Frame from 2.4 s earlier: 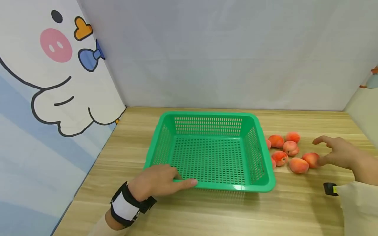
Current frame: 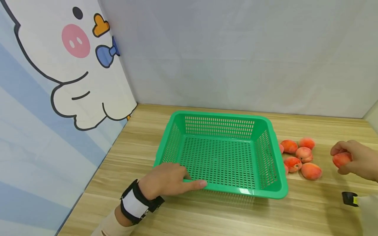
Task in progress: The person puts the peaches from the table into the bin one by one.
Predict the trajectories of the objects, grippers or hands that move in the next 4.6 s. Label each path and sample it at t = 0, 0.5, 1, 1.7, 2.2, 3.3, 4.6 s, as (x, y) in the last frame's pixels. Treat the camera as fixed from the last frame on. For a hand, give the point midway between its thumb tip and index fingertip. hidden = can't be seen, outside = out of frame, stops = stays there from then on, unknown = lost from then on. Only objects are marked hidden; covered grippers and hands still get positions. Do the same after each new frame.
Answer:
red-orange peach: (343, 159) (344, 151) (341, 149) (333, 148) (328, 148) (319, 149) (274, 145)
right hand: (324, 161) (324, 152) (322, 149) (314, 149) (309, 149) (301, 153) (261, 147)

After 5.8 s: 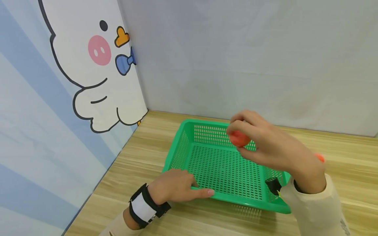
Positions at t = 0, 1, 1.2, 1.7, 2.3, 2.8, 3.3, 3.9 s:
red-orange peach: (240, 138) (213, 131) (207, 133) (199, 128) (195, 139) (197, 145) stops
right hand: (230, 141) (205, 135) (201, 137) (192, 131) (190, 142) stops

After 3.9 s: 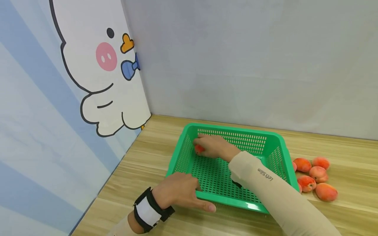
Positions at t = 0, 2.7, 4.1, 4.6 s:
red-orange peach: (200, 149) (208, 153) stops
right hand: (194, 149) (333, 141) (315, 163) (309, 169)

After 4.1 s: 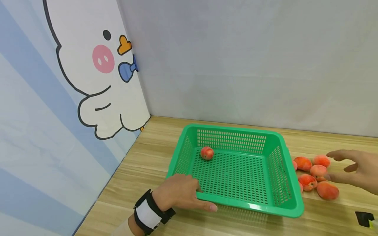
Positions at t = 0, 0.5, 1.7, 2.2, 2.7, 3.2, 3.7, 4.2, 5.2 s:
right hand: (316, 162) (310, 168) (305, 173) (304, 174) (303, 176) (306, 176) (309, 179) (312, 181) unknown

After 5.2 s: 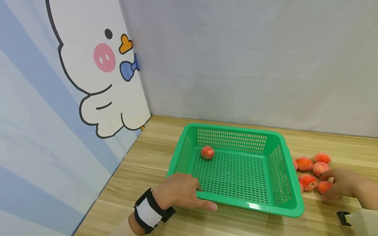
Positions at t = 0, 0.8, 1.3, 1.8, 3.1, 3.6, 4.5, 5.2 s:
oblong orange peach: hidden (327, 190) (327, 190) (331, 189) (324, 169) (314, 168) (290, 149) (257, 132)

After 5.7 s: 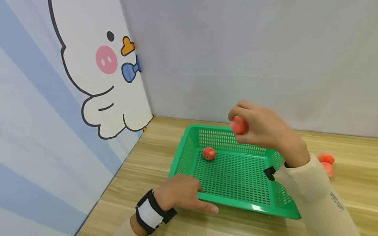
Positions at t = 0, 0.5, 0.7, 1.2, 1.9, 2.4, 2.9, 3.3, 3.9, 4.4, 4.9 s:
oblong orange peach: (239, 126) (231, 133) (230, 135) (229, 140) (226, 146) (226, 150) (225, 153) (225, 155) stops
right hand: (230, 130) (223, 136) (222, 138) (220, 143) (219, 148) (219, 150) (220, 152) (223, 153) (219, 154) stops

